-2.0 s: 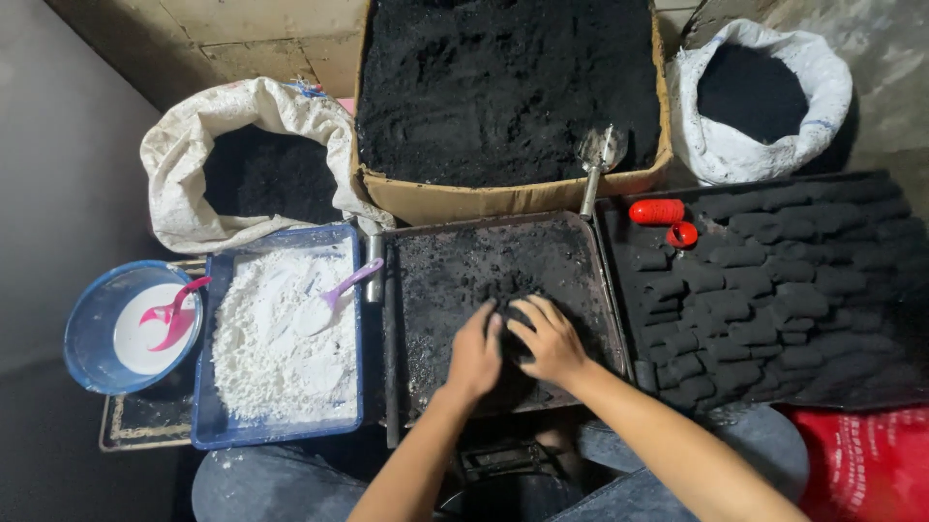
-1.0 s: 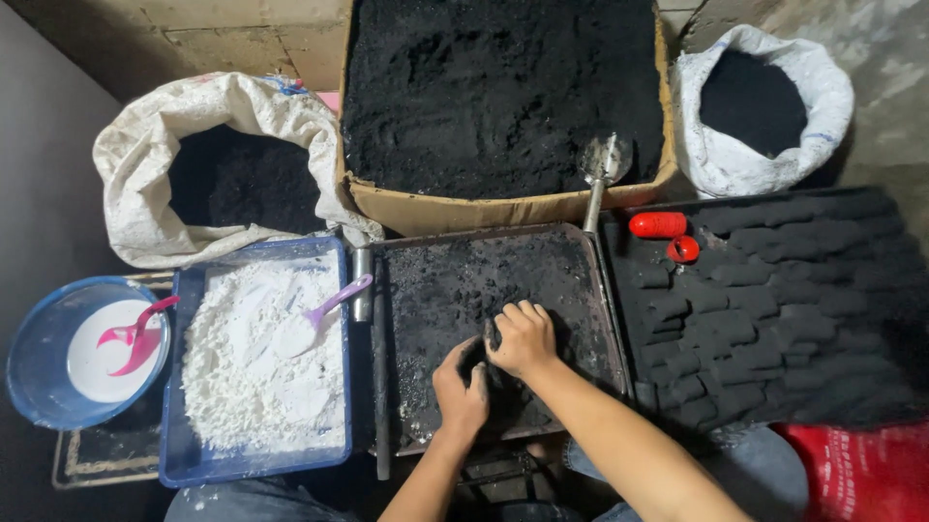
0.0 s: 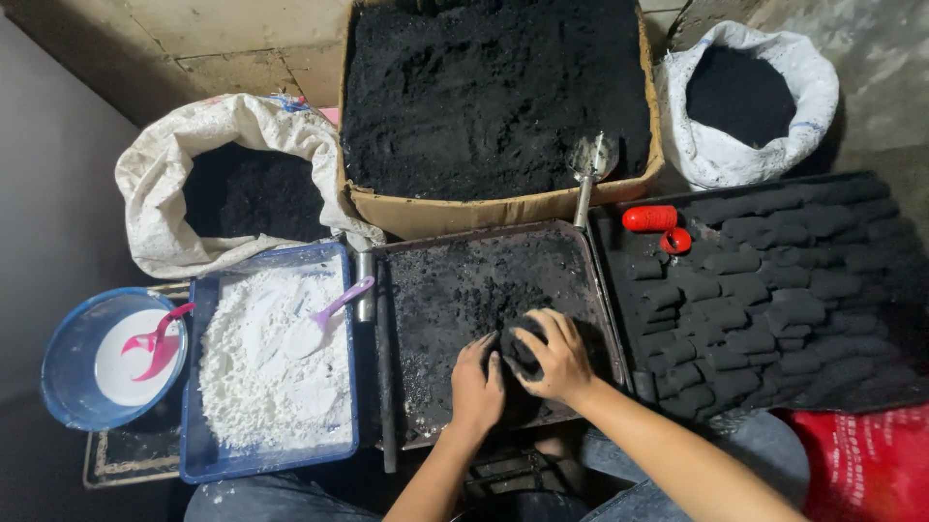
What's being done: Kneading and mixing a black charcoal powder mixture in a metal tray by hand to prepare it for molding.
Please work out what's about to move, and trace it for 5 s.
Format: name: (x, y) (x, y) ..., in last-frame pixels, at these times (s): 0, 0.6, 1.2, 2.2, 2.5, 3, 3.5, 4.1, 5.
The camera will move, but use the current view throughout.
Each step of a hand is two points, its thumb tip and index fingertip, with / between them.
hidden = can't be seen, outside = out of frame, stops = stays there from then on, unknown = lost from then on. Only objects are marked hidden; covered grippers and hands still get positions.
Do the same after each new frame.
damp black charcoal mixture: (515, 348) (494, 346) (492, 332) (500, 347) (497, 345) (500, 335) (496, 336) (511, 334) (515, 331)
left hand: (493, 351)/(497, 333) (466, 348)/(482, 335) (466, 345)/(474, 334) (485, 361)/(492, 346) (483, 360)/(491, 345) (485, 359)/(487, 343) (471, 339)/(472, 326) (511, 338)/(489, 308) (506, 311)/(472, 279)
right hand: (513, 362)/(515, 330) (481, 333)/(498, 331) (477, 317)/(495, 318) (488, 332)/(500, 331) (483, 332)/(502, 336) (484, 320)/(498, 324) (496, 321)/(510, 324) (534, 323)/(522, 298) (530, 311)/(521, 286)

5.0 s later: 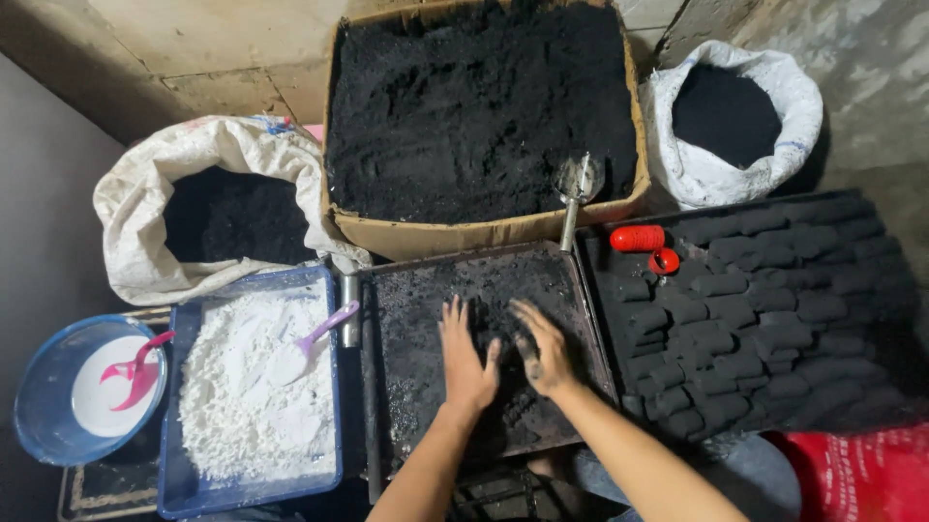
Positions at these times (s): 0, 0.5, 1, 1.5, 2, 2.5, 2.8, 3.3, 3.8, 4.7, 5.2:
damp black charcoal mixture: (504, 355) (503, 359) (501, 356) (495, 367) (483, 370) (481, 365) (489, 365) (507, 359) (497, 355) (499, 355) (508, 363)
left hand: (494, 335)/(460, 302) (511, 412)/(477, 331) (494, 406)/(470, 327) (488, 384)/(474, 349) (466, 394)/(468, 371) (465, 392)/(469, 371) (458, 383)/(460, 361) (482, 353)/(467, 330) (491, 349)/(487, 343) (481, 337)/(450, 324) (481, 351)/(452, 320)
right hand: (518, 334)/(510, 308) (528, 390)/(512, 317) (524, 396)/(512, 320) (474, 341)/(504, 305) (466, 334)/(488, 318) (469, 319)/(491, 329) (480, 298)/(497, 315) (512, 368)/(514, 336) (495, 344)/(506, 352) (497, 334)/(520, 298) (534, 350)/(546, 313)

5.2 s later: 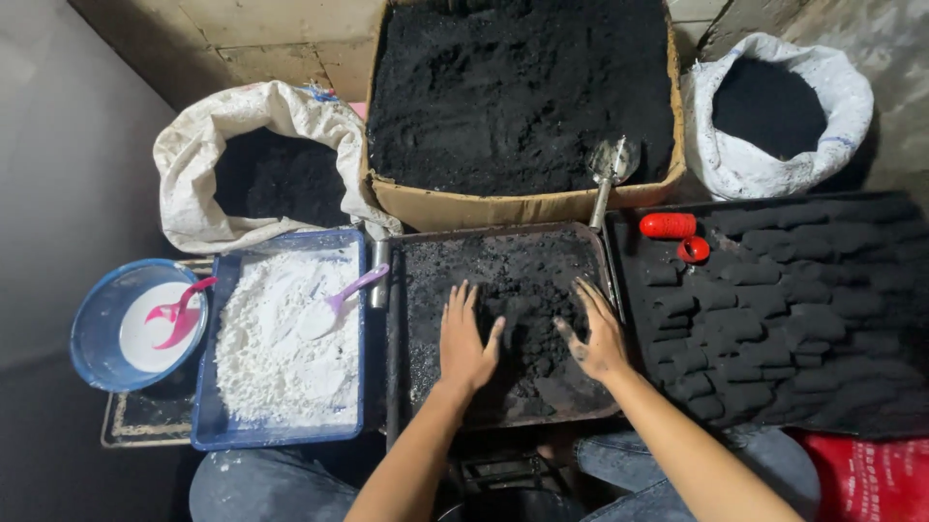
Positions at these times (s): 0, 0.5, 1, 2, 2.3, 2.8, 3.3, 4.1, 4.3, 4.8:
damp black charcoal mixture: (528, 334) (525, 323) (518, 319) (512, 322) (510, 324) (518, 331) (512, 327) stops
left hand: (502, 319)/(476, 288) (518, 305)/(515, 292) (508, 302)/(502, 312) (521, 361)/(491, 297) (511, 350)/(496, 299) (516, 366)/(490, 297) (504, 330)/(490, 302) stops
right hand: (555, 323)/(568, 289) (525, 299)/(529, 296) (520, 298)/(533, 304) (516, 350)/(516, 293) (509, 341)/(512, 306) (533, 348)/(525, 302) (511, 325)/(517, 300) (503, 309)/(512, 306) (509, 312)/(518, 312) (511, 315)/(517, 293)

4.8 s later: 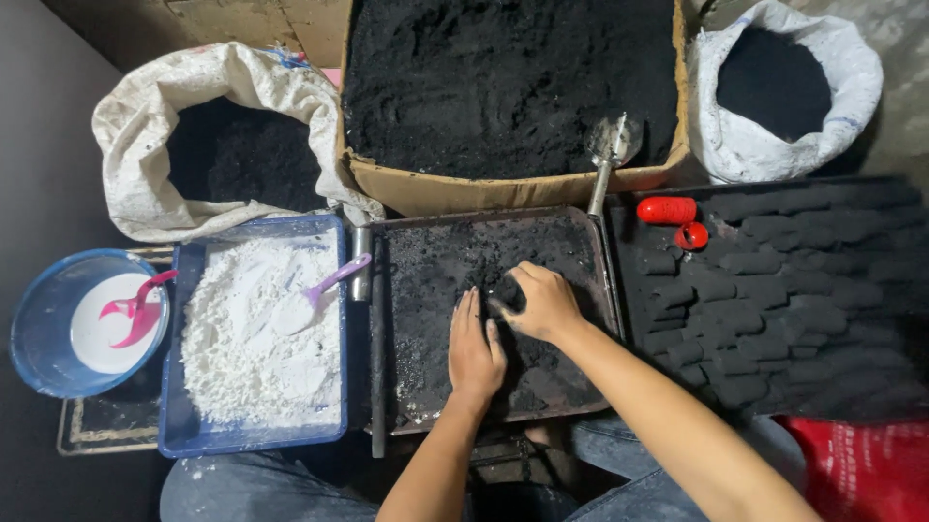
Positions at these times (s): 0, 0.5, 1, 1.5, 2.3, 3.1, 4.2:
damp black charcoal mixture: (511, 315) (519, 315) (528, 315) (530, 311) (513, 311) (523, 311) (522, 312)
left hand: (489, 322)/(477, 291) (495, 321)/(472, 288) (527, 331)/(507, 294) (524, 330)/(508, 302) (519, 328)/(495, 317) (519, 326)/(493, 309) (501, 333)/(502, 308)
right hand: (503, 306)/(510, 283) (530, 314)/(534, 278) (535, 305)/(545, 281) (538, 298)/(542, 271) (535, 317)/(525, 297) (542, 331)/(539, 306) (537, 316)/(530, 298)

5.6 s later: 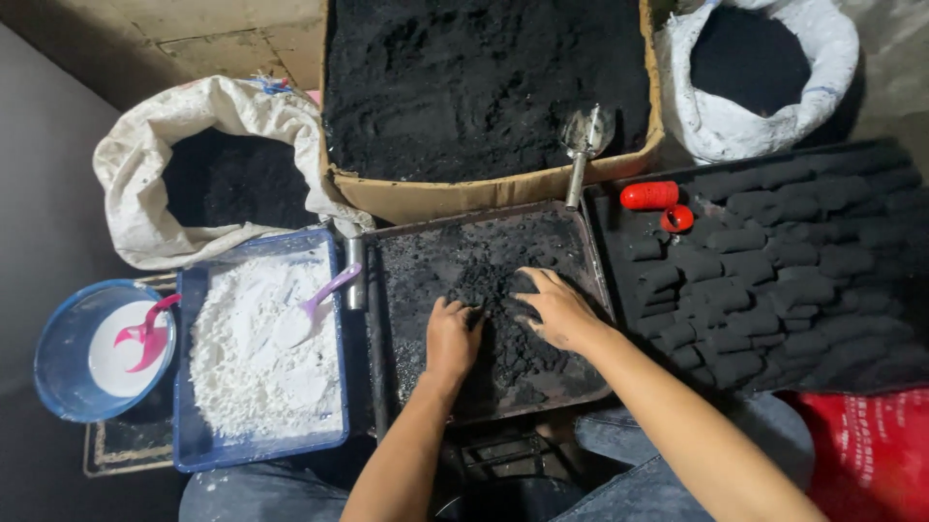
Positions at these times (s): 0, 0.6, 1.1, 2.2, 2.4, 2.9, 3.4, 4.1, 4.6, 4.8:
damp black charcoal mixture: (505, 312) (503, 317) (500, 310) (516, 307) (517, 305) (520, 300) (521, 299) (519, 300) stops
left hand: (485, 319)/(477, 314) (505, 362)/(486, 326) (500, 345)/(488, 342) (502, 347)/(482, 327) (506, 343)/(492, 319) (501, 330)/(495, 322) (506, 325)/(497, 310) (516, 287)/(513, 261) (509, 288)/(506, 278) (506, 290)/(497, 280)
right hand: (525, 318)/(517, 298) (526, 331)/(522, 309) (522, 332)/(522, 321) (556, 327)/(553, 303) (547, 346)/(548, 292) (548, 313)/(543, 296) (552, 289)/(551, 291) (534, 284)/(526, 260) (530, 281)/(527, 274) (529, 285)/(531, 278)

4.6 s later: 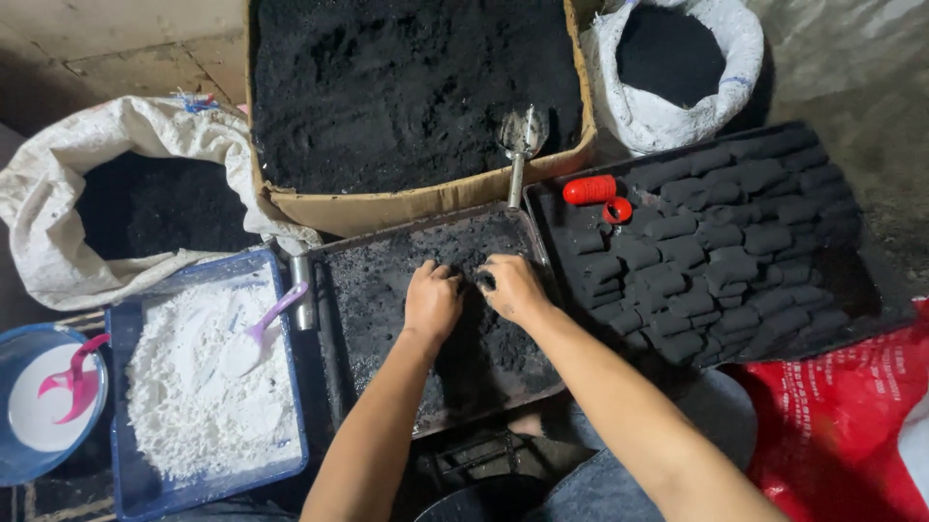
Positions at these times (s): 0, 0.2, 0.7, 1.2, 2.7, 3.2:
damp black charcoal mixture: (473, 306) (471, 308) (465, 311) (471, 304) (445, 305) (443, 310)
left hand: (463, 291)/(459, 281) (460, 293)/(450, 284) (443, 328)/(395, 308) (451, 315)/(412, 291) (476, 348)/(421, 311) (469, 359)/(411, 326)
right hand: (482, 282)/(479, 275) (482, 286)/(484, 279) (508, 305)/(500, 272) (492, 279)/(500, 253) (444, 303)/(464, 262) (445, 306)/(466, 262)

